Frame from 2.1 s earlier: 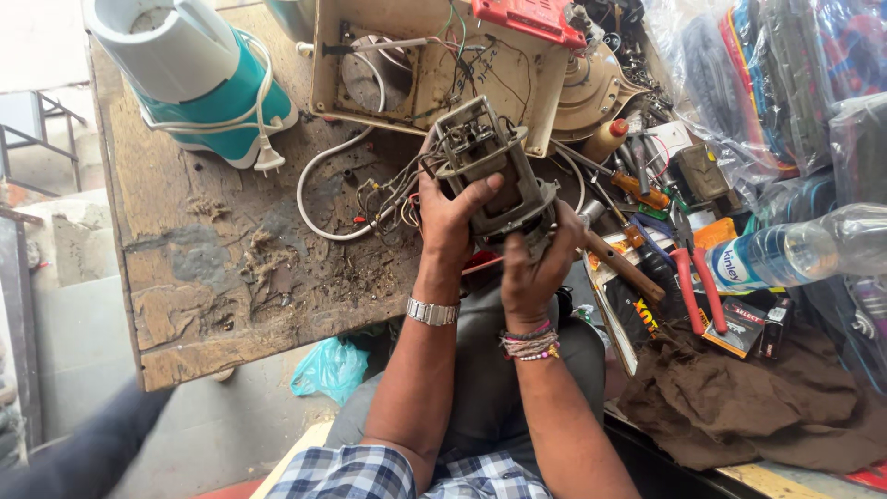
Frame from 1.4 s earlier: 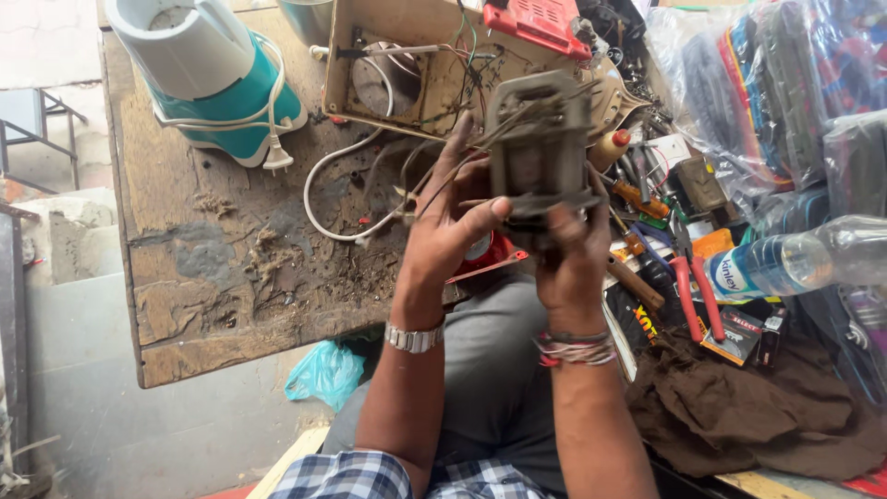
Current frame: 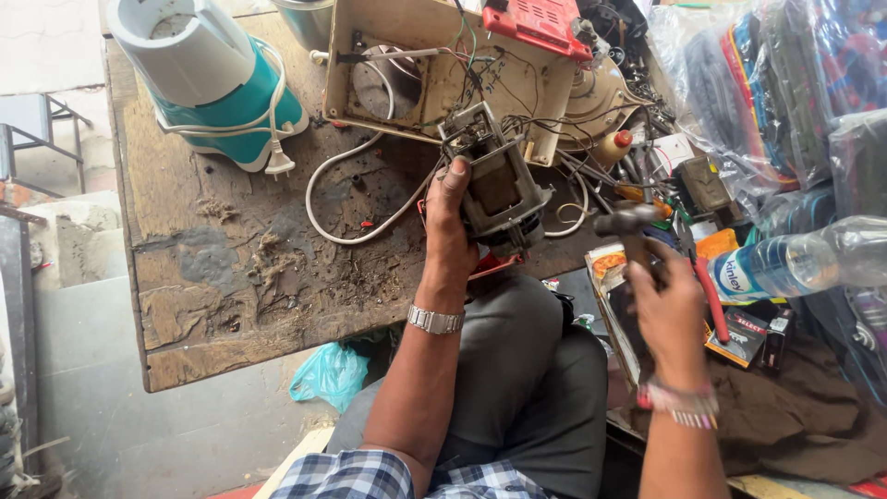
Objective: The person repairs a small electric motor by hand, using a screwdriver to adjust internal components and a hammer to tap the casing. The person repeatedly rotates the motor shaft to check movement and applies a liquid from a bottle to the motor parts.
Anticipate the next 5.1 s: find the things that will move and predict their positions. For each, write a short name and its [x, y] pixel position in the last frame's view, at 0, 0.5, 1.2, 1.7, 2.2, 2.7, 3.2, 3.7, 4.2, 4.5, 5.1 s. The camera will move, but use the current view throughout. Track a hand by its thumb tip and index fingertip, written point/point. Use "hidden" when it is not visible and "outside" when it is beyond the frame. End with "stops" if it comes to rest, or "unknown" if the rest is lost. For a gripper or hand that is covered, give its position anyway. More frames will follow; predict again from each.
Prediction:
grey metal electric motor: [493, 180] [499, 184] [501, 192] [468, 174] [482, 177] [489, 182] [491, 183] [496, 183] [494, 181] [494, 182] [495, 158]
ball-peen hammer with wooden handle: [638, 254] [642, 225] [595, 220] [623, 263] [628, 270] [628, 270] [628, 270] [628, 270] [628, 270] [628, 270] [617, 257]
left hand: [454, 164]/[476, 158] [461, 177]/[486, 160] [461, 178]/[484, 168] [435, 170]/[460, 152] [451, 187]/[464, 153] [451, 193]/[473, 159] [450, 192]/[480, 157] [456, 196]/[485, 161] [453, 195]/[480, 161] [453, 194]/[482, 160] [488, 196]/[473, 152]
right hand: [632, 267]/[643, 245] [618, 265]/[665, 202] [591, 249]/[610, 197] [616, 271]/[624, 244] [525, 235]/[514, 198] [536, 232]/[538, 199] [560, 231]/[535, 203] [569, 222]/[543, 198] [572, 234]/[558, 202] [564, 219]/[547, 198] [598, 271]/[624, 244]

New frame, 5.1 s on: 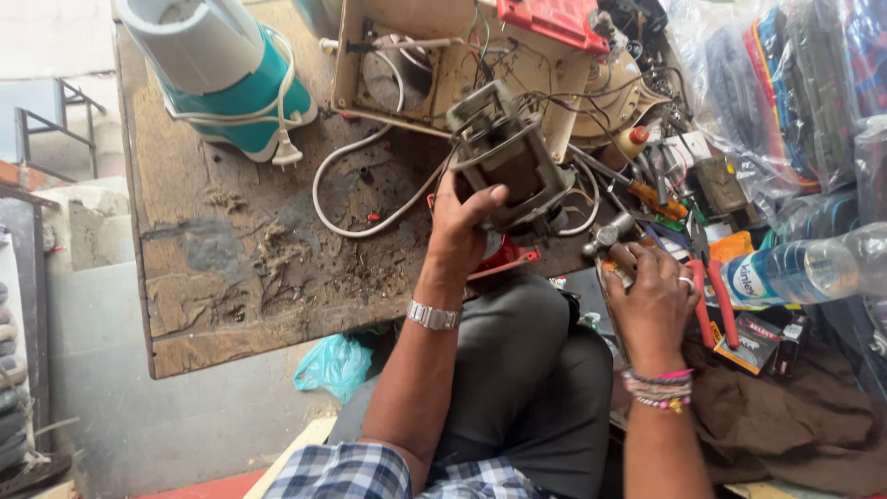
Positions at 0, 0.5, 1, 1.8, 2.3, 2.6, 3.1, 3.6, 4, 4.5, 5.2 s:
grey metal electric motor: [509, 158] [501, 173] [515, 186] [501, 180] [489, 182] [494, 184] [496, 187] [505, 189] [502, 183] [500, 185] [509, 194]
ball-peen hammer with wooden handle: [628, 262] [652, 271] [606, 244] [636, 277] [644, 283] stops
left hand: [501, 196]/[486, 151] [527, 196]/[465, 164] [543, 201]/[490, 162] [466, 181]/[483, 164] [450, 201]/[476, 163] [456, 202]/[480, 161] [457, 203]/[484, 162] [468, 203]/[489, 158] [459, 203]/[489, 164] [459, 201]/[487, 161] [469, 214]/[499, 162]
right hand: [607, 275]/[635, 249] [636, 292]/[670, 263] [601, 259]/[652, 208] [621, 279]/[631, 256] [563, 215]/[540, 191] [564, 217]/[540, 195] [566, 228]/[549, 197] [567, 258]/[563, 212] [568, 235]/[549, 201] [571, 239]/[558, 207] [575, 253]/[557, 216]

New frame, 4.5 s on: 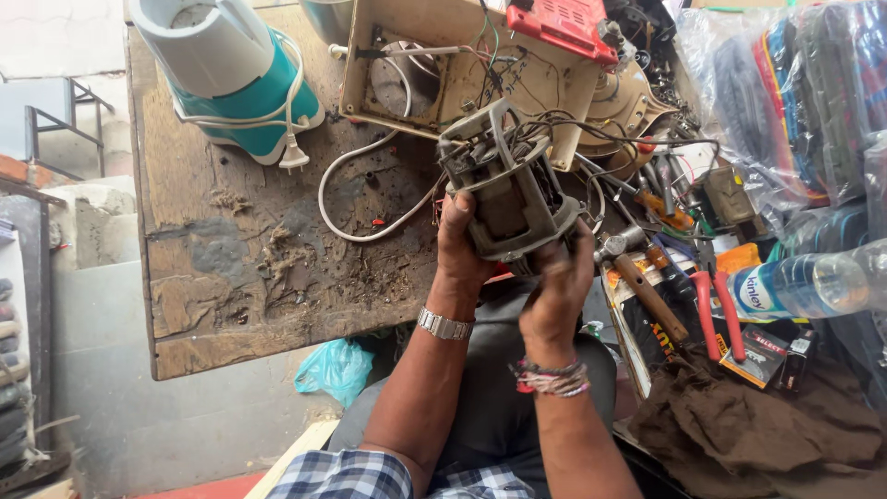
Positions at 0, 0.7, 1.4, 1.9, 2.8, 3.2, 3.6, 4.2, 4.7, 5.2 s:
grey metal electric motor: [504, 186] [513, 195] [515, 194] [515, 189] [513, 190] [509, 189] [515, 190] [494, 176] [467, 171] [462, 169]
left hand: [462, 202]/[491, 162] [473, 215]/[504, 162] [471, 208]/[502, 167] [471, 207]/[505, 162] [468, 203]/[501, 167] [464, 204]/[495, 164] [467, 206]/[502, 166] [449, 191]/[478, 161] [425, 175]/[453, 144] [422, 173]/[447, 148]
right hand: [575, 241]/[563, 208] [579, 255]/[561, 217] [580, 250]/[567, 214] [569, 257]/[577, 219] [580, 251]/[572, 212] [582, 231]/[563, 202] [560, 266]/[550, 219] [599, 252]/[630, 231] [641, 195]/[681, 172] [627, 173]/[657, 161]

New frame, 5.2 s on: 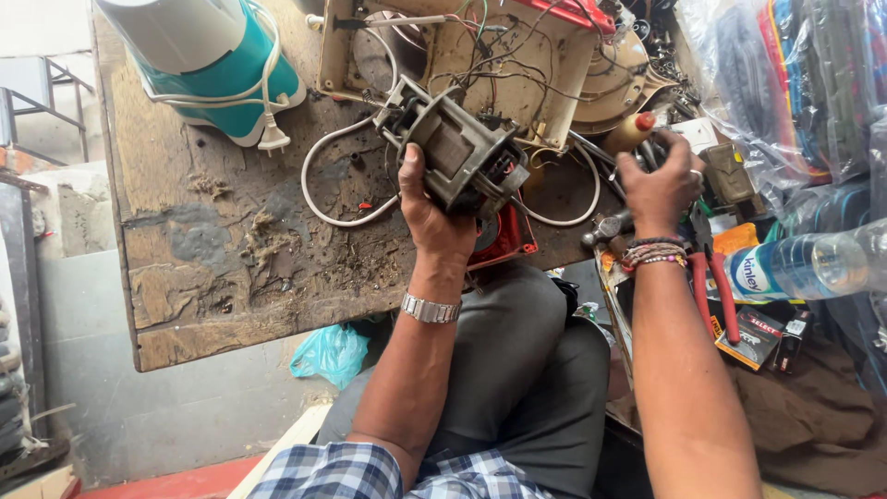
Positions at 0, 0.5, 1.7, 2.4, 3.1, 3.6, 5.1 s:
grey metal electric motor: [452, 150] [455, 143] [455, 150] [454, 148] [467, 158] [473, 161] [465, 157]
oil squeeze bottle with red cap: [629, 134] [694, 129] [598, 235] [656, 236] [638, 252] [587, 233] [645, 128]
left hand: [408, 155]/[436, 127] [397, 158]/[429, 128] [405, 156]/[435, 133] [402, 156]/[434, 131] [431, 184]/[441, 132] [440, 189]/[452, 133] [429, 178]/[439, 138]
right hand: [628, 153]/[659, 141] [668, 120]/[709, 111] [566, 241]/[628, 209] [634, 242]/[715, 205] [609, 266]/[697, 212] [558, 247]/[615, 188] [630, 144]/[670, 115]

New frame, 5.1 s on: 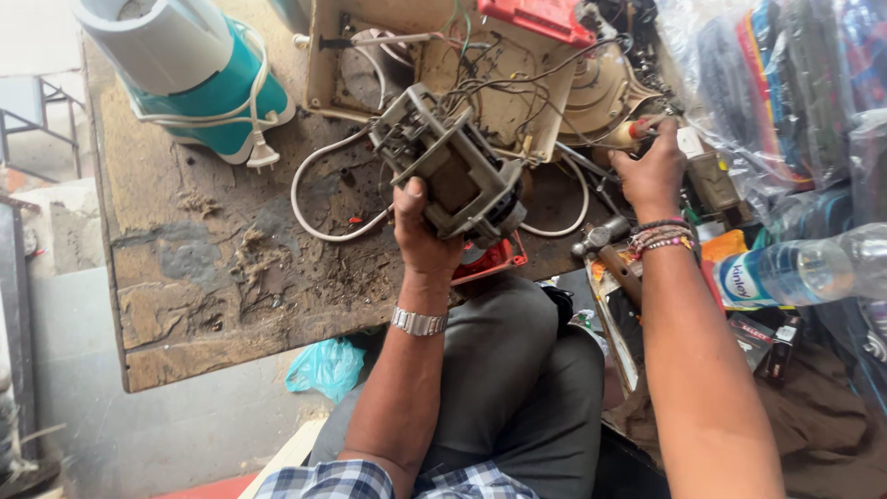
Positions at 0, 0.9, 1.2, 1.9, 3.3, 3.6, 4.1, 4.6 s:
grey metal electric motor: [449, 166] [457, 172] [463, 173] [478, 180] [481, 173] [483, 169] [482, 160] [473, 167]
ball-peen hammer with wooden handle: [621, 272] [621, 272] [621, 272] [621, 272] [611, 267] [605, 269] [579, 262] [612, 275]
oil squeeze bottle with red cap: [624, 136] [610, 149] stops
left hand: [414, 187]/[424, 148] [416, 194]/[439, 159] [421, 199]/[444, 159] [438, 201]/[458, 151] [435, 171]/[450, 149] [440, 169]/[452, 147] [444, 167]/[450, 150] [442, 179]/[447, 144]
right hand: [611, 151]/[647, 123] [524, 213]/[504, 187] [539, 225]/[530, 188] [557, 215]/[529, 191] [603, 283]/[625, 254] [589, 285]/[635, 251] [570, 284]/[599, 255] [599, 254]/[626, 236]

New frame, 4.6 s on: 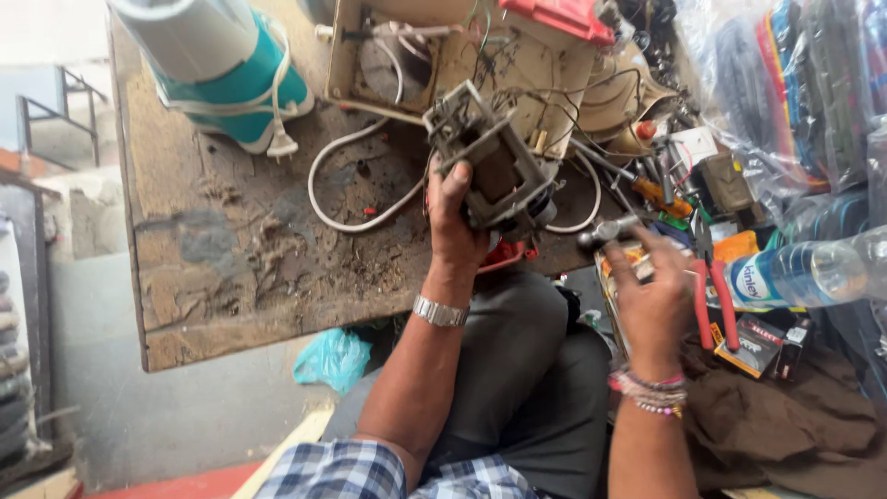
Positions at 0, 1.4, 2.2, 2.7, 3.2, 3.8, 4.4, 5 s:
grey metal electric motor: [489, 158] [506, 171] [515, 175] [517, 175] [520, 174] [552, 188] [521, 174] [509, 173]
ball-peen hammer with wooden handle: [626, 263] [625, 284] [625, 284] [625, 284] [625, 284] [625, 284] [641, 249] [650, 230]
left hand: [459, 168]/[464, 135] [469, 188]/[486, 141] [479, 188]/[492, 144] [482, 190]/[491, 145] [480, 187]/[492, 144] [503, 162]/[491, 165] [440, 148]/[498, 126] [444, 153]/[491, 134]
right hand: [611, 248]/[639, 232] [583, 219]/[564, 183] [579, 240]/[583, 197] [577, 222]/[569, 192] [595, 216]/[574, 187] [622, 228]/[575, 192] [620, 215]/[578, 208] [658, 261]/[686, 224]

